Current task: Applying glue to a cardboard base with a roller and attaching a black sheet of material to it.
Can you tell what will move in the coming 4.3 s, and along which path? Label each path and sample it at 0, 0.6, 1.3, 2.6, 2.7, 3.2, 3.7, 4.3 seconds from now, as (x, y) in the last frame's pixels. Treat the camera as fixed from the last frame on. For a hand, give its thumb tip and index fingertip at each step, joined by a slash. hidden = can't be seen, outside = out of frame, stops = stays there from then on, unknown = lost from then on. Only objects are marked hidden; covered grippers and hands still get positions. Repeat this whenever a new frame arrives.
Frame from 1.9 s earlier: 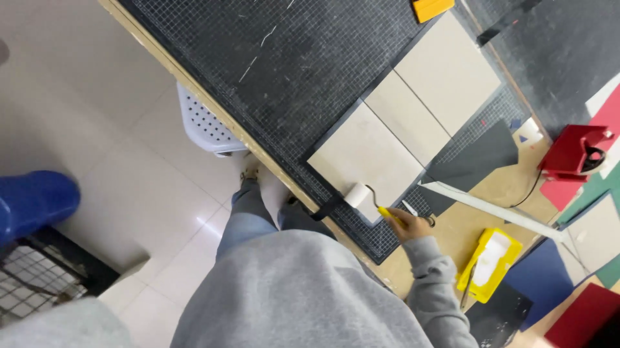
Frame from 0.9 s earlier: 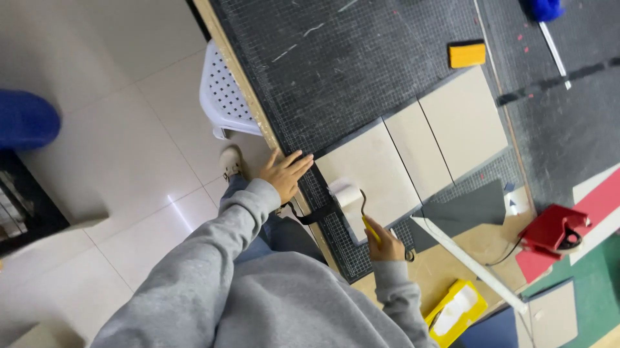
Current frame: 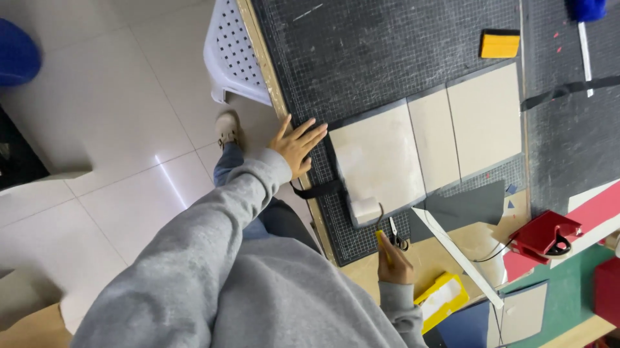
small glue roller with yellow handle: (378, 228) (368, 207) (365, 196) (359, 168) (359, 165) (358, 165) (359, 165) (356, 153)
left hand: (312, 160)/(327, 131) (312, 156)/(329, 129) (322, 181)/(328, 128) (326, 189)/(327, 175) (330, 191)/(329, 180) (330, 202)/(332, 184) (326, 198)/(326, 184) (339, 185)/(329, 171)
right hand: (378, 248)/(382, 235) (369, 230)/(370, 216) (366, 220)/(367, 207) (362, 186)/(363, 171) (362, 186)/(364, 171) (362, 184)/(364, 171) (364, 184)/(364, 170) (359, 171)/(359, 157)

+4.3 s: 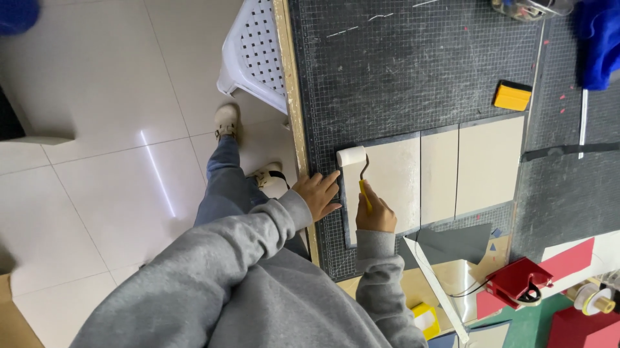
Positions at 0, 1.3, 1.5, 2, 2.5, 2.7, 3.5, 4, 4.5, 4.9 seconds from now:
small glue roller with yellow handle: (361, 177) (361, 174) (360, 185) (357, 182) (377, 178) (377, 180) (361, 197) (359, 204) (361, 207) (356, 207)
left hand: (340, 206)/(332, 190) (343, 223)/(338, 197) (340, 226)/(337, 200) (340, 229)/(338, 200) (337, 224)/(335, 199) (334, 224)/(334, 198) (307, 166)/(331, 154) (315, 160)/(335, 156) (306, 165)/(339, 153) (305, 165)/(339, 152)
right hand: (362, 195)/(364, 182) (360, 196)/(363, 183) (360, 205)/(363, 192) (355, 204)/(358, 189) (373, 196)/(381, 185) (373, 198)/(379, 186) (358, 219)/(362, 206) (355, 222)/(359, 208) (369, 228)/(366, 214) (362, 224)/(360, 209)

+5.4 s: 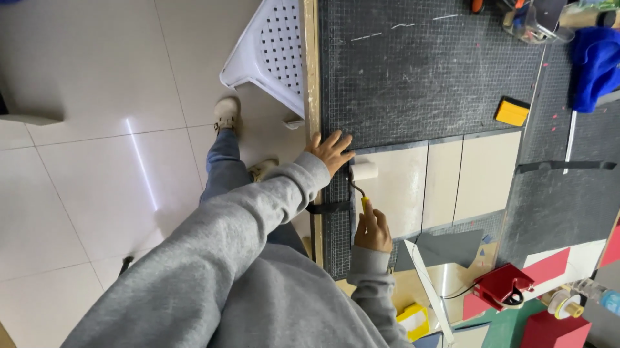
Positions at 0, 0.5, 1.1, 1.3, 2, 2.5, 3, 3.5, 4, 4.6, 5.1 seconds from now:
small glue roller with yellow handle: (363, 194) (361, 222) (408, 257) (381, 263) (357, 230) (359, 184) (362, 173) (404, 240) (420, 231) (404, 249) (401, 241)
left hand: (329, 146)/(342, 149) (329, 146)/(345, 149) (317, 161)/(347, 154) (318, 156)/(347, 154) (327, 145)/(350, 157) (328, 141)/(355, 158) (329, 140)/(352, 156) (335, 140)/(355, 155) (326, 143)/(348, 152) (414, 180)/(430, 190) (425, 186)/(434, 195)
right hand: (362, 221)/(367, 205) (361, 241)/(365, 227) (394, 269)/(399, 264) (366, 267)/(368, 268) (346, 232)/(355, 234) (349, 188)/(358, 186) (354, 175)/(364, 175) (393, 240)/(402, 241) (405, 234)/(411, 234) (391, 253)/(400, 252) (392, 242)/(399, 241)

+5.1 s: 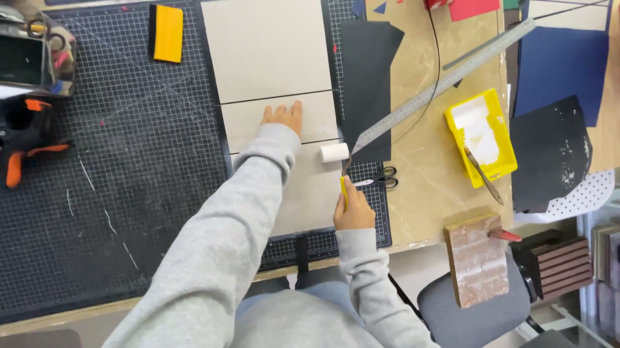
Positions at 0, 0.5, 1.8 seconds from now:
small glue roller with yellow handle: (343, 173) (339, 153) (350, 225)
left hand: (283, 125)/(297, 101) (284, 129)/(294, 103) (296, 127)/(296, 99)
right hand: (342, 189)/(344, 173) (340, 177)/(344, 162) (348, 250)/(353, 234)

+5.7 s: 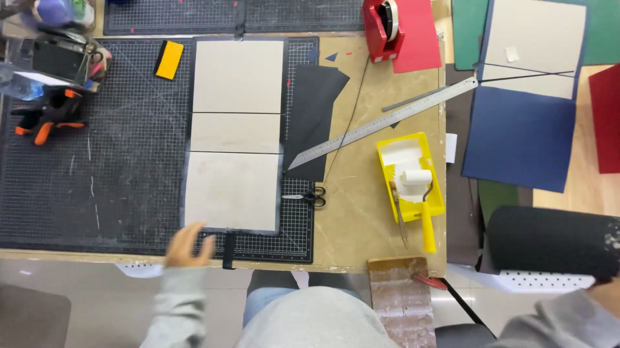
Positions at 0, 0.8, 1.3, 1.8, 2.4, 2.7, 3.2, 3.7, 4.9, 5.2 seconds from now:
black sheet of material: hidden (231, 175) (209, 166) (242, 170) (243, 171) (240, 172) stops
left hand: (209, 241)/(204, 225) (199, 220)/(202, 221) (149, 229)/(150, 216) (189, 213)/(186, 209) (188, 217)/(183, 212) (186, 216)/(181, 213) (187, 218)/(182, 213) (188, 218)/(182, 208) (187, 219)/(175, 204) (188, 217)/(174, 204)

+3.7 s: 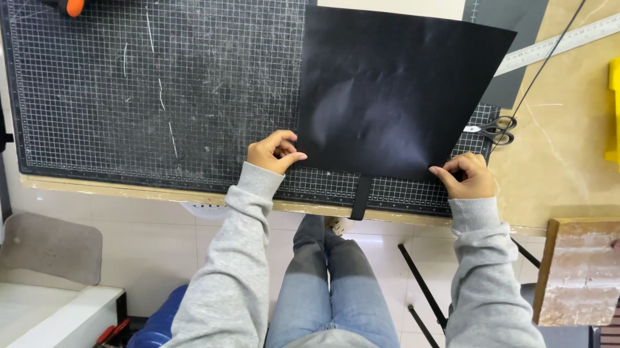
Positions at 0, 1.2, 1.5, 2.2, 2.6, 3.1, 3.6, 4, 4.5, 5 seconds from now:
black sheet of material: (393, 92) (392, 91) (391, 91) (388, 87) (389, 90) (386, 94) (378, 89) (377, 92) (379, 90) (383, 90)
left hand: (305, 155)/(297, 141) (304, 156)/(290, 133) (305, 154)/(289, 133) (304, 150)/(291, 129) (306, 151)/(295, 133) (295, 147)/(284, 141) (361, 73)/(362, 38) (383, 75)/(378, 7) (384, 70)/(375, 10) (384, 72)/(375, 11)
right hand: (432, 168)/(444, 171) (431, 168)/(443, 171) (430, 168)/(443, 170) (432, 165)/(443, 167) (432, 166)/(443, 167) (446, 169)/(458, 170) (426, 180)/(453, 164) (405, 167)/(443, 154) (405, 168)/(436, 159) (408, 166)/(435, 165)

